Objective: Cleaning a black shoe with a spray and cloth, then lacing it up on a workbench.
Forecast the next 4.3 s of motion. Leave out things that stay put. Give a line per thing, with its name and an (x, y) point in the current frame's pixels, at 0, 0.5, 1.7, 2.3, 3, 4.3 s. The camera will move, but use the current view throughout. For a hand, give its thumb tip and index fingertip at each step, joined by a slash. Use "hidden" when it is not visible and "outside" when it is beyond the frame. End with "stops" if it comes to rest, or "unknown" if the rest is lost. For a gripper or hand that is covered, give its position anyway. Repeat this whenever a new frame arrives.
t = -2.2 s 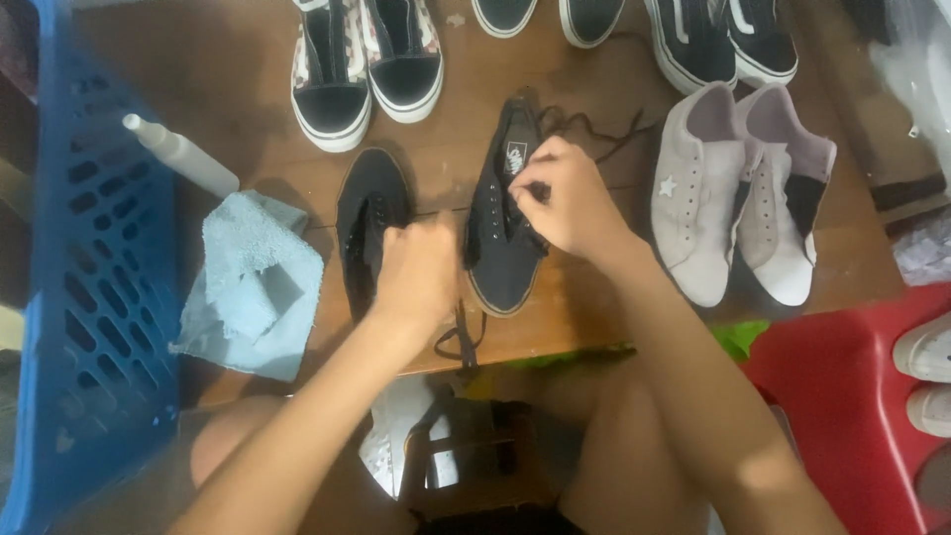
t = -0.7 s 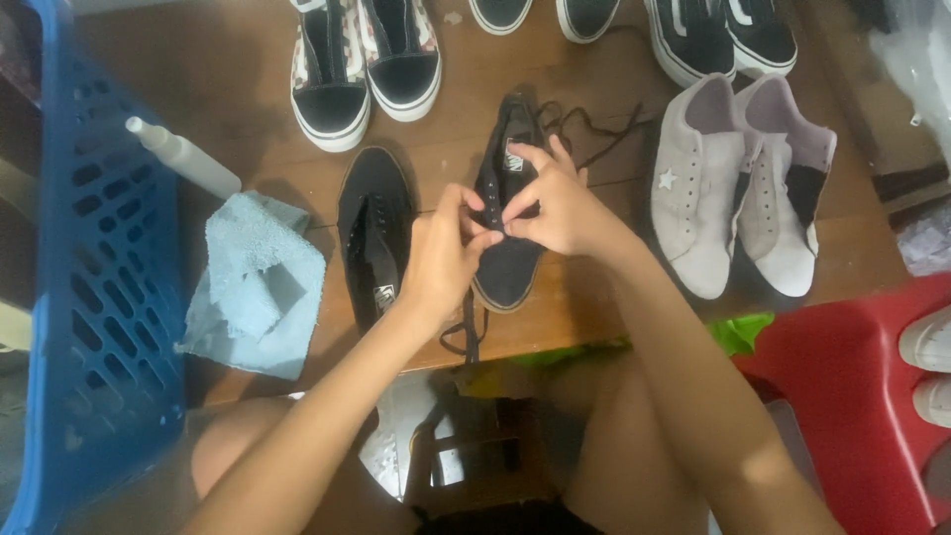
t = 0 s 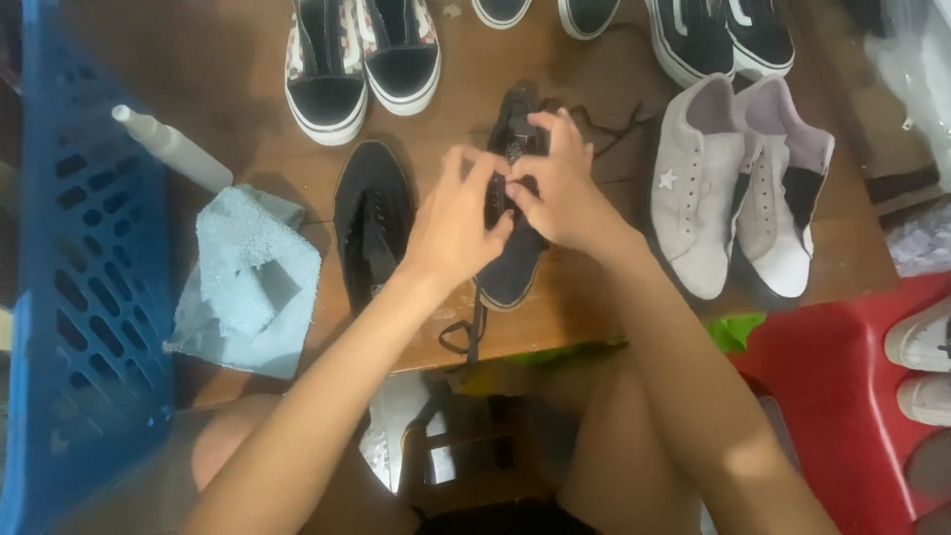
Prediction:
left hand: (508, 219)/(507, 175) (487, 222)/(494, 180) (482, 223)/(487, 193) (489, 220)/(490, 196) (507, 199)/(506, 195) (549, 282)/(483, 173)
right hand: (511, 192)/(514, 189) (510, 216)/(515, 198) (498, 204)/(517, 206) (499, 205)/(510, 204) (513, 194)/(516, 184) (514, 167)/(524, 167)

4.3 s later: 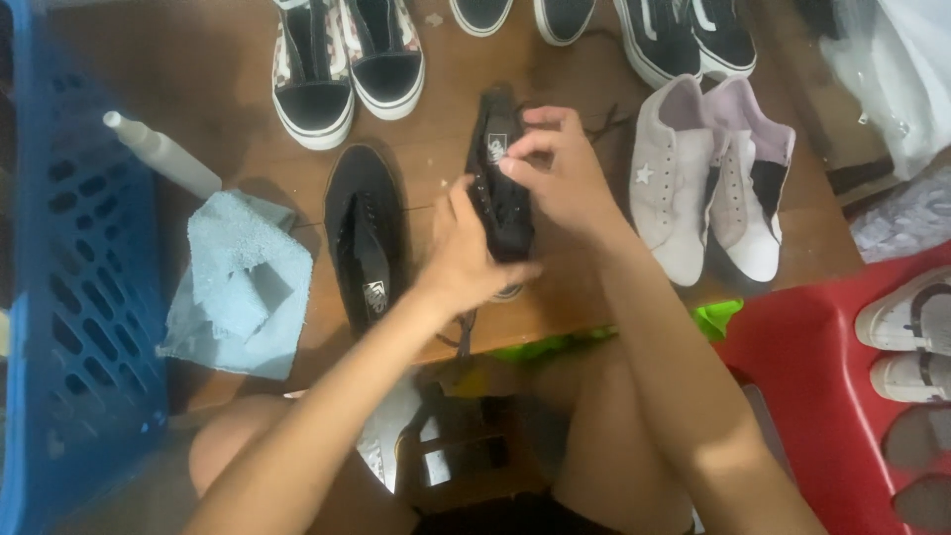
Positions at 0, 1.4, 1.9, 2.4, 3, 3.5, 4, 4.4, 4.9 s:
black canvas shoe: (502, 196) (498, 193) (499, 187) (512, 199) (483, 219) (484, 229) stops
black shoelace: (465, 324) hidden hidden hidden (476, 112) (483, 113) stops
left hand: (537, 273)/(471, 170) (486, 376)/(472, 321) (495, 310)/(509, 285) (482, 315)/(496, 300) (464, 266)/(466, 250) (469, 257)/(474, 237) (479, 266)/(470, 265) stops

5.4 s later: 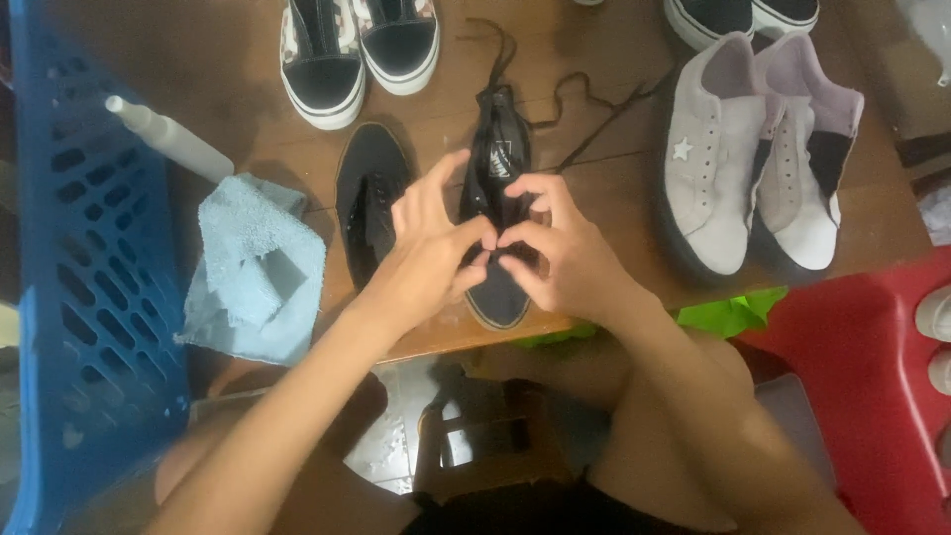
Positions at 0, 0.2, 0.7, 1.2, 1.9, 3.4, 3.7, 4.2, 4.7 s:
black canvas shoe: (498, 211) (499, 209) (495, 210) (494, 213) (496, 213) (499, 207) (500, 227) (525, 98) (498, 199)
black shoelace: (496, 86) (496, 84) (493, 86) (492, 90) (495, 85) hidden (498, 173) (500, 186) (502, 197)
left hand: (483, 264)/(483, 252) (485, 265)/(479, 254) (483, 249)/(476, 251) (465, 234)/(485, 217) (454, 240)/(468, 211) (508, 304)/(458, 212) (506, 308)/(458, 212) (439, 214)/(365, 124) (494, 244)/(462, 216)
right hand: (503, 257)/(513, 250) (505, 251)/(513, 247) (512, 260)/(512, 250) (492, 210)/(509, 202) (491, 168)/(516, 194) unknown

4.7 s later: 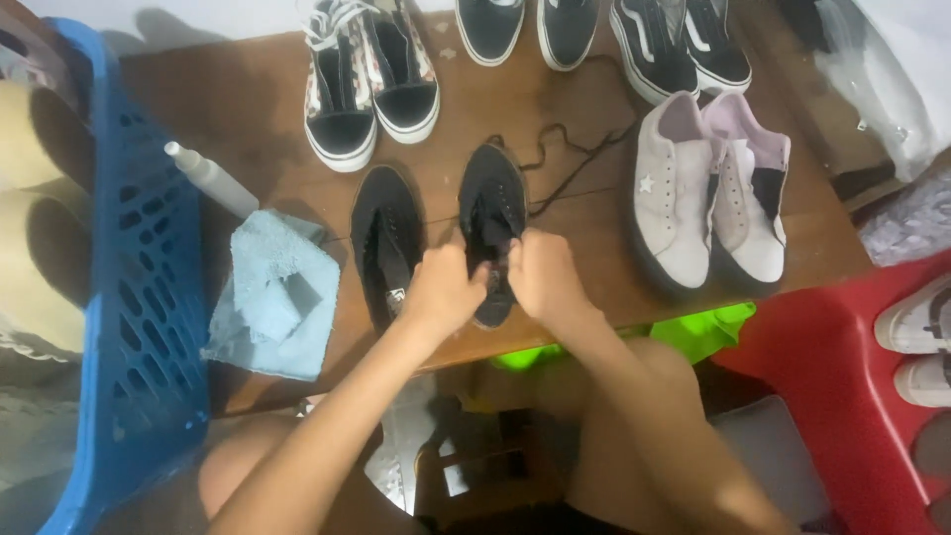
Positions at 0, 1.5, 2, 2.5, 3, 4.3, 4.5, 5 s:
black canvas shoe: (492, 230) (498, 217) (498, 217) (489, 245) (482, 249) stops
black shoelace: (495, 230) (507, 198) (528, 260) (540, 282) (527, 278) (529, 288) (526, 287) (496, 281)
left hand: (490, 267)/(461, 244) (445, 319)/(441, 358) (573, 330)/(541, 330) (481, 241)/(463, 204) (468, 266)/(452, 228) (465, 262)/(456, 265) stops
right hand: (519, 241)/(525, 252) (566, 79)/(555, 81) (585, 103)/(606, 76) (505, 212)/(494, 198) (482, 192)/(488, 186) (477, 231)/(477, 228) stops

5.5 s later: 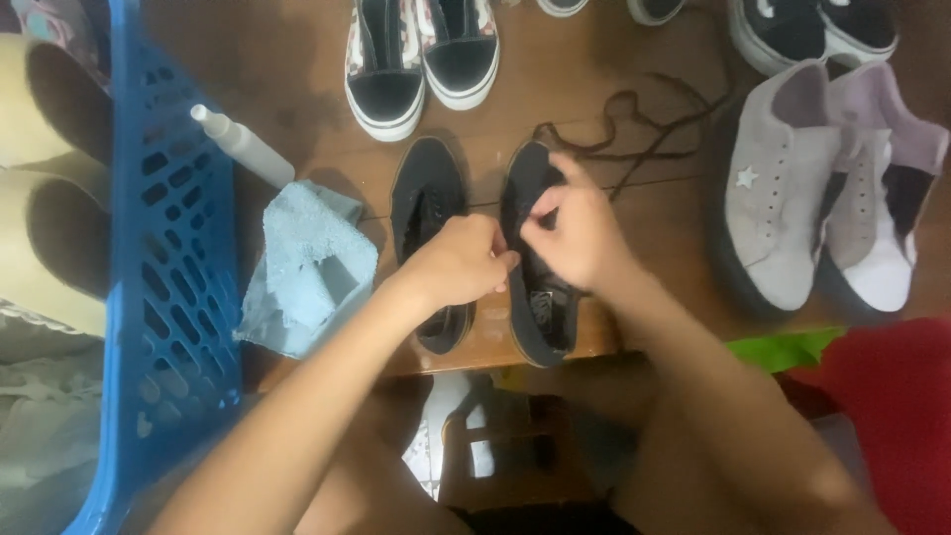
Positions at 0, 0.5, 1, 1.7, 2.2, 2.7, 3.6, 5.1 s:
black shoelace: (562, 290) (578, 291) (587, 292) (606, 246) (637, 230) (666, 207) (528, 192) (501, 243)
left hand: (517, 258)/(506, 264) (514, 263)/(504, 271) (512, 259)/(506, 265) (508, 273)/(504, 277) (516, 252)/(497, 257) (620, 186)/(628, 200) (521, 187)/(517, 189) (497, 179)/(494, 186)
right hand: (531, 224)/(535, 217) (532, 213)/(541, 215) (531, 230)/(535, 228) (590, 196)/(577, 220) (638, 217)/(648, 257) (689, 206)/(685, 237) (543, 198)/(542, 237) (547, 193)/(542, 226)

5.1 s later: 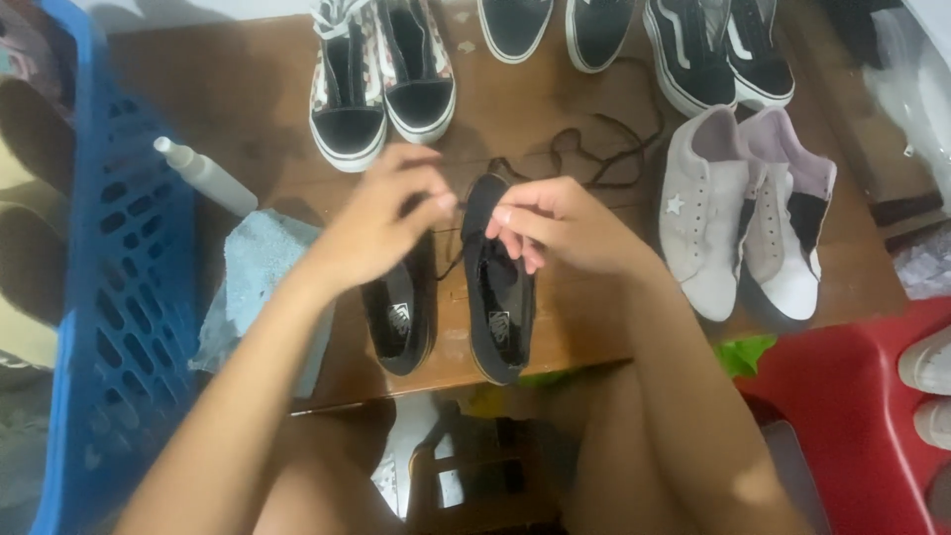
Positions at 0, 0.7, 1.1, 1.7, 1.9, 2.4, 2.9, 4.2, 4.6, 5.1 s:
black shoelace: (455, 260) (468, 249) (466, 252) (511, 234) (512, 236) (516, 233) (519, 233) (526, 227) stops
left hand: (451, 204)/(449, 210) (496, 227)/(506, 221) (494, 226)/(502, 224) (499, 235)/(496, 238) (501, 237)/(501, 240) (505, 238)/(503, 242) (508, 239)/(509, 241) (509, 249)/(509, 239) (499, 278)/(504, 208) (490, 270)/(467, 222)
right hand: (496, 215)/(493, 246) (506, 222)/(504, 256) (509, 216)/(510, 247) (527, 244)/(524, 216) (528, 241)/(524, 215) (525, 241)/(520, 220) (528, 244)/(523, 219) (533, 230)/(529, 210) (544, 227)/(533, 213) (539, 230)/(533, 222)

